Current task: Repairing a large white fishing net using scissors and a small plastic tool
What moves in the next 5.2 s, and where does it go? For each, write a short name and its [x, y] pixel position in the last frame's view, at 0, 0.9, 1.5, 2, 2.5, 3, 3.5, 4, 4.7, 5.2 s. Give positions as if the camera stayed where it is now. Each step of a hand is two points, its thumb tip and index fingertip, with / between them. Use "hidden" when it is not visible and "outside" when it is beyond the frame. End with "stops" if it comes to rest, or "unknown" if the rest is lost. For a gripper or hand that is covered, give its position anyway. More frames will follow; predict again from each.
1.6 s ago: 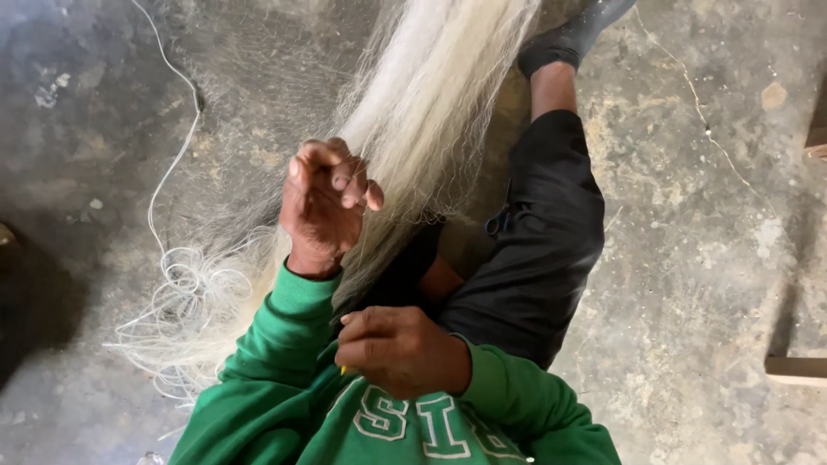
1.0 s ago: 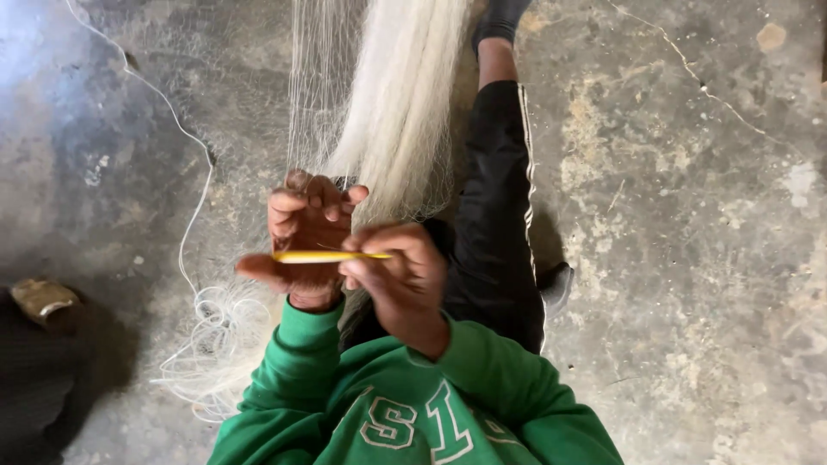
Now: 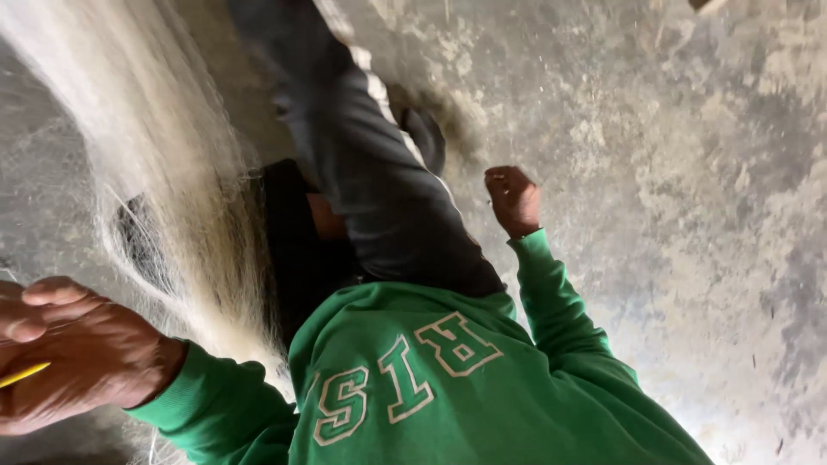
white fishing net: [162, 168] outside outside outside outside outside outside outside outside outside
yellow plastic netting needle: [15, 377] outside outside outside outside outside outside outside outside outside
blue-handled scissors: hidden hidden [394, 101] [136, 242] [92, 259] [46, 273] [41, 270] [72, 271] [104, 294] outside
left hand: outside/[4, 357] outside outside outside outside outside outside outside outside outside
right hand: [490, 174]/[486, 173] [398, 86]/[398, 83] [403, 133]/[392, 104] [153, 240]/[113, 215] [111, 241]/[58, 230] [66, 261]/[15, 244] [64, 260]/[20, 241] [124, 328]/[53, 260] [176, 366]/[101, 294] [15, 296]/outside

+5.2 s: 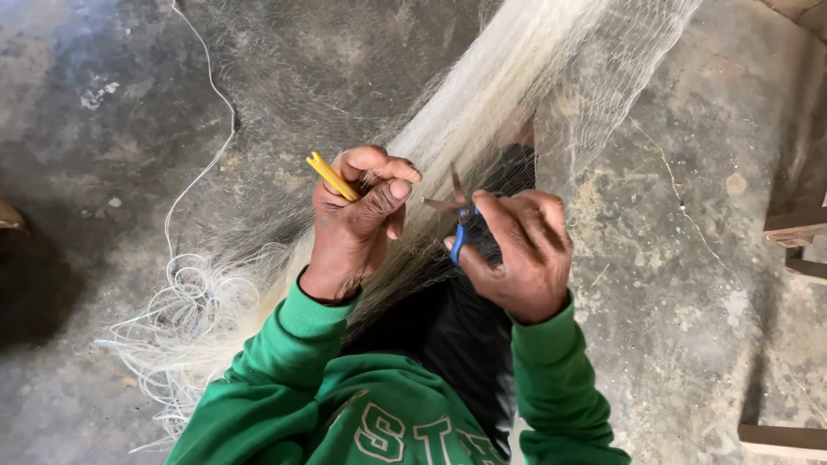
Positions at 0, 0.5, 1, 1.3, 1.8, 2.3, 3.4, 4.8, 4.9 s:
white fishing net: [452, 142] [457, 137] [454, 137] [452, 140] [449, 142] [446, 143] [467, 148] [463, 188] [463, 188]
yellow plastic netting needle: [344, 189] [348, 185] [346, 185] [346, 185] [342, 186] [338, 182] [348, 206] [515, 279] [525, 290]
blue-handled scissors: [464, 213] [466, 196] [463, 192] [463, 192] [463, 192] [522, 203] [576, 328] [600, 287] [600, 287]
left hand: [408, 181]/[385, 162] [414, 190]/[387, 161] [413, 188]/[385, 163] [412, 189]/[383, 163] [409, 190]/[381, 164] [391, 170]/[375, 163] [376, 181]/[384, 177] [552, 277]/[565, 280] [566, 292]/[581, 293]
right hand: [454, 224]/[475, 197] [484, 200]/[482, 175] [488, 200]/[482, 173] [488, 203]/[480, 174] [485, 201]/[480, 173] [513, 202]/[532, 179] [570, 324]/[577, 331] unknown

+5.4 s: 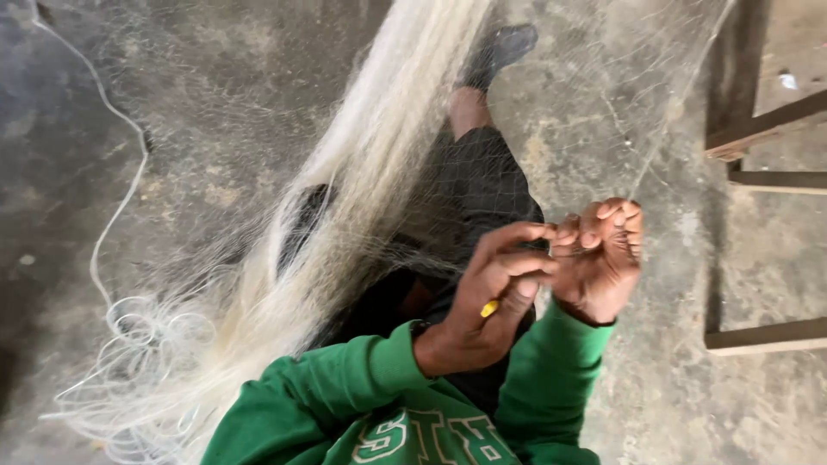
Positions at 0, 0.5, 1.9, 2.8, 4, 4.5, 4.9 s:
white fishing net: [362, 181] [375, 163] [355, 226] [367, 194] [382, 171] [385, 166] [367, 182]
yellow plastic netting needle: [491, 307] [450, 209] [536, 413] [525, 404] [589, 372] [482, 239] [456, 220]
left hand: [530, 288]/[551, 267] [462, 196]/[462, 178] [536, 387]/[538, 379] [538, 388]/[531, 385] [610, 326]/[594, 335] [488, 214]/[500, 188] [458, 214]/[463, 186]
right hand: [625, 218]/[612, 218] [716, 276]/[702, 273] [701, 313]/[747, 287] [722, 276]/[755, 269] [609, 290]/[599, 291] [659, 325]/[651, 327] [660, 325]/[647, 327]

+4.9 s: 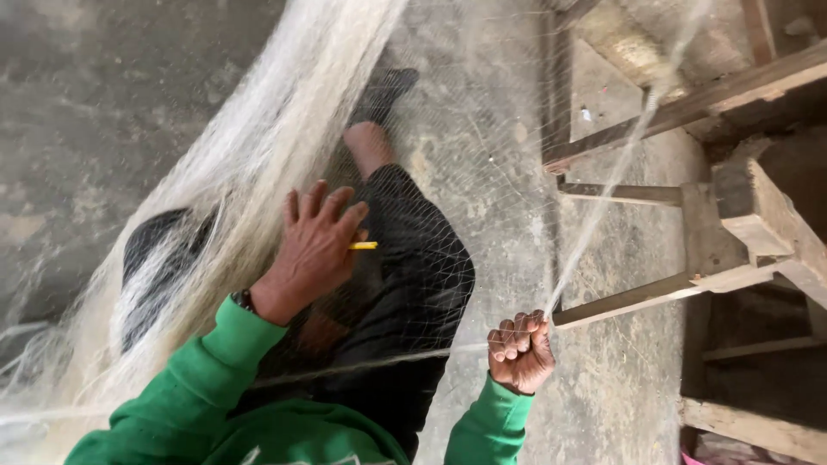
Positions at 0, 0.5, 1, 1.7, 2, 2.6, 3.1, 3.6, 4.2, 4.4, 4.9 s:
white fishing net: [252, 207] [243, 237] [238, 265] [214, 298] [218, 290] [219, 283] [214, 286] [216, 288] [229, 265] stops
yellow plastic netting needle: [359, 245] [385, 332] [431, 418] [432, 425] [399, 288] [432, 420] [442, 446] [435, 403] [388, 317] [414, 395] outside
left hand: [362, 238]/[365, 210] [393, 309]/[391, 289] [428, 384]/[437, 370] [432, 372]/[435, 358] [389, 258]/[386, 246] [434, 394]/[424, 386] [435, 427]/[437, 416] [432, 362]/[436, 350] [388, 308]/[379, 297] [421, 374]/[409, 368] [449, 462]/[437, 450]
right hand: [541, 325]/[533, 329] [532, 312]/[520, 317] [479, 312]/[471, 283] [454, 310]/[463, 273] [472, 326]/[481, 291] [465, 311]/[471, 284] [429, 354]/[420, 293] [467, 316]/[464, 300] [469, 334]/[469, 311] [464, 325]/[467, 309] [413, 341]/[431, 295]

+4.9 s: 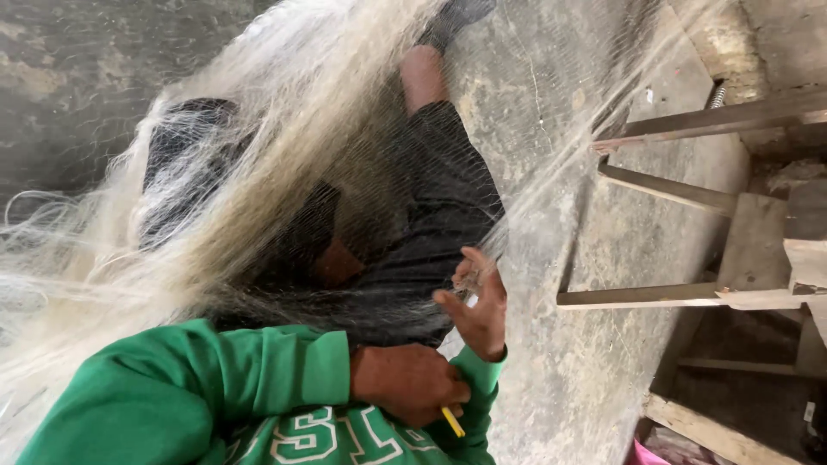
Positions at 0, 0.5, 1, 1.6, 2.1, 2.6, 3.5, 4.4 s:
white fishing net: [271, 174] [270, 172] [273, 175] [274, 174] [259, 178] [250, 165] [291, 146] [299, 134]
yellow plastic netting needle: [451, 418] [442, 229] [441, 330] [453, 411] [470, 354] [456, 220] [448, 414] [425, 249]
left hand: [457, 413]/[445, 399] [443, 213]/[448, 204] [449, 307]/[436, 297] [463, 388]/[451, 379] [483, 329]/[483, 310] [448, 217]/[449, 218] [457, 417]/[442, 403] [445, 242]/[435, 231]
right hand: [444, 293]/[468, 251] [496, 303]/[495, 291] [497, 296]/[502, 286] [456, 305]/[465, 266] [498, 298]/[491, 283] [499, 312]/[500, 296] [484, 277]/[478, 281] [525, 344]/[521, 349]

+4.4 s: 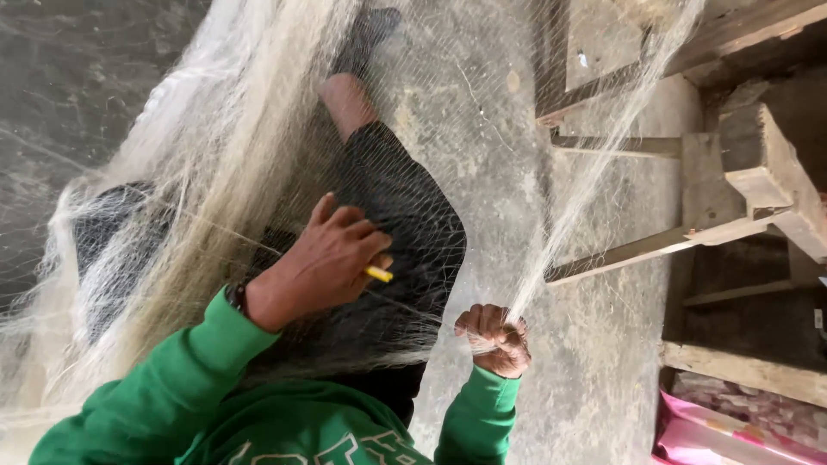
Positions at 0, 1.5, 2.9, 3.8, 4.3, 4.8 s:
white fishing net: [220, 194] [215, 211] [216, 179] [220, 163] [217, 171] [222, 158]
yellow plastic netting needle: [375, 273] [395, 404] [406, 367] [386, 224] [333, 315] [340, 334]
left hand: [390, 261]/[381, 252] [416, 382]/[405, 361] [428, 349]/[422, 341] [406, 205]/[403, 174] [353, 291]/[332, 293] [351, 317]/[329, 319]
right hand: [499, 338]/[497, 343] [455, 302]/[426, 258] [465, 272]/[455, 268] [477, 286]/[467, 291] [482, 278]/[470, 283] [473, 278]/[460, 282]

